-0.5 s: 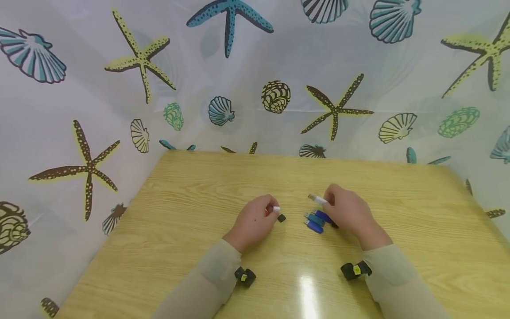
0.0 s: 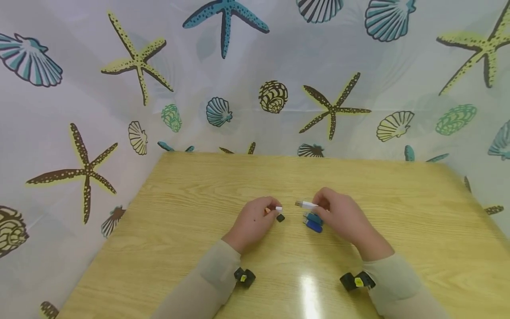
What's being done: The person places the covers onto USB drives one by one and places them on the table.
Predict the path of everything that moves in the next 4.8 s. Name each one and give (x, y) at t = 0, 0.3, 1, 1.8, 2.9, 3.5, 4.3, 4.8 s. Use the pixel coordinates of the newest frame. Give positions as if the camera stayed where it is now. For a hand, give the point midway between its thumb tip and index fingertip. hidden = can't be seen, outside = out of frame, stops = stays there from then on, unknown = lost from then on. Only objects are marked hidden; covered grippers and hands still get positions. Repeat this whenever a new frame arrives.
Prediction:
white USB drive: (307, 206) (301, 209) (298, 211) (299, 211) (299, 212) (300, 211) (298, 214) (298, 220)
white USB cap: (279, 209) (281, 210) (281, 210) (284, 210) (288, 212) (289, 211) (289, 214) (289, 218)
left hand: (281, 208) (283, 208) (284, 208) (285, 208) (289, 210) (292, 208) (291, 213) (290, 216)
right hand: (313, 205) (306, 208) (304, 209) (304, 209) (304, 209) (303, 209) (301, 214) (301, 218)

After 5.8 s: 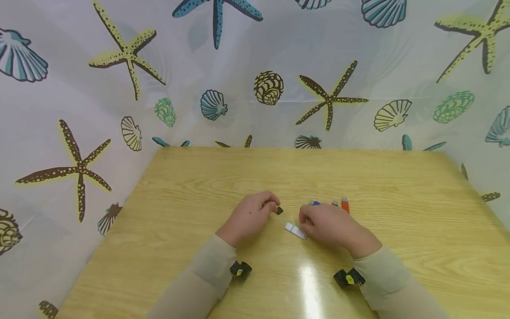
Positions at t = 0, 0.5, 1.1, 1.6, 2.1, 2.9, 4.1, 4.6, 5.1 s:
teal USB drive: hidden hidden hidden hidden (310, 209) (309, 210) (304, 208) (296, 208) (294, 211)
teal USB cap: hidden (266, 215) (266, 215) (267, 214) (269, 209) (273, 208) (275, 209) (276, 209) (280, 211)
left hand: (278, 202) (269, 206) (268, 214) (269, 214) (271, 208) (275, 207) (278, 207) stops
right hand: (301, 222) (302, 217) (303, 216) (303, 212) (305, 209) (312, 207) (309, 209) (301, 207) (296, 210)

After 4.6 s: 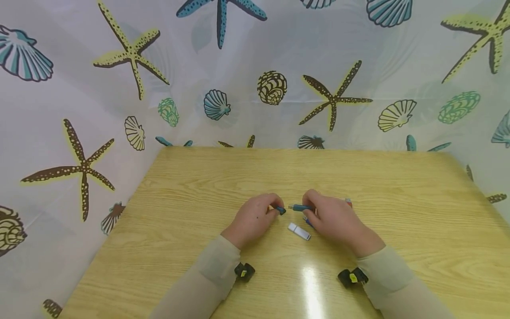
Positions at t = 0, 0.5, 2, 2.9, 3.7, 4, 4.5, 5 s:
teal USB drive: (300, 208) (297, 211) (298, 217) (293, 231) (297, 244) stops
teal USB cap: (279, 209) (283, 212) (290, 216) (286, 230) (289, 234) stops
left hand: (281, 207) (284, 209) (290, 213) (286, 210) (271, 201) (267, 201) (262, 208) (261, 213)
right hand: (304, 207) (300, 210) (297, 215) (298, 228) (297, 228) (297, 225) (299, 222) (299, 221)

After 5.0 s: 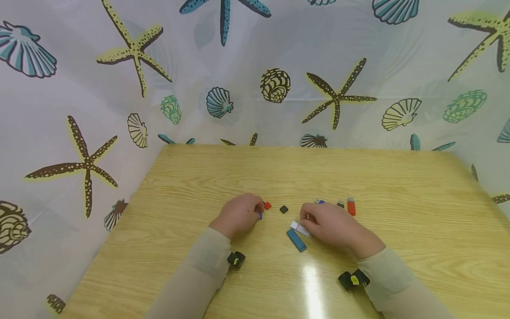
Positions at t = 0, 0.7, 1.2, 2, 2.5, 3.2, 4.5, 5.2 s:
rounded blue USB drive: hidden hidden (316, 221) (313, 221) (311, 220) (298, 210) (295, 215) (294, 216)
rounded blue USB cap: (260, 215) (263, 210) (268, 204) (274, 206) (277, 207) (281, 209) (285, 212) (285, 214)
left hand: (263, 212) (265, 209) (270, 203) (276, 206) (278, 205) (281, 207) (285, 211) (286, 213)
right hand: (301, 220) (307, 211) (314, 202) (313, 216) (313, 218) (300, 208) (296, 212) (295, 213)

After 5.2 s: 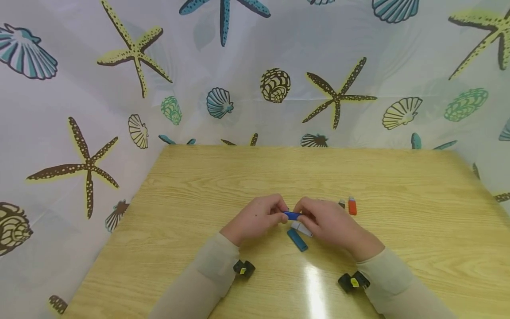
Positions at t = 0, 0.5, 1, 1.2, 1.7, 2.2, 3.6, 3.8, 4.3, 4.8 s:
rounded blue USB drive: (295, 216) (294, 214) (294, 214) (293, 221) (281, 234) (279, 234) (275, 238) stops
rounded blue USB cap: (286, 214) (287, 212) (287, 211) (286, 214) (279, 225) (276, 225) stops
left hand: (287, 213) (287, 211) (287, 211) (286, 212) (283, 215) (278, 218) (260, 208) (260, 207) (266, 201) (269, 199)
right hand: (296, 213) (297, 212) (294, 212) (293, 212) (296, 211) (297, 210) (300, 210) (306, 202) (325, 190) (324, 201)

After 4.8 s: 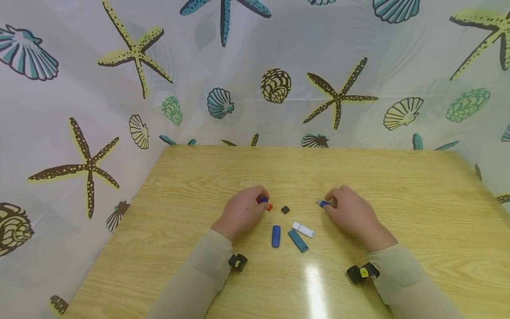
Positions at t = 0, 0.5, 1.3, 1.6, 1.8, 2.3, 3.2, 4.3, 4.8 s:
dark blue USB drive: (324, 204) (324, 212) (306, 210) (298, 213) (297, 214) (295, 215) (298, 216) (307, 223) (307, 223)
dark blue USB cap: (264, 200) (268, 200) (276, 206) (282, 211) (283, 212) (285, 214) (287, 215) (296, 217) (296, 217)
left hand: (269, 200) (273, 199) (280, 206) (285, 210) (287, 212) (288, 214) (291, 215) (272, 199) (271, 204)
right hand: (324, 202) (324, 211) (305, 212) (300, 211) (300, 212) (298, 213) (296, 215) (309, 209) (308, 211)

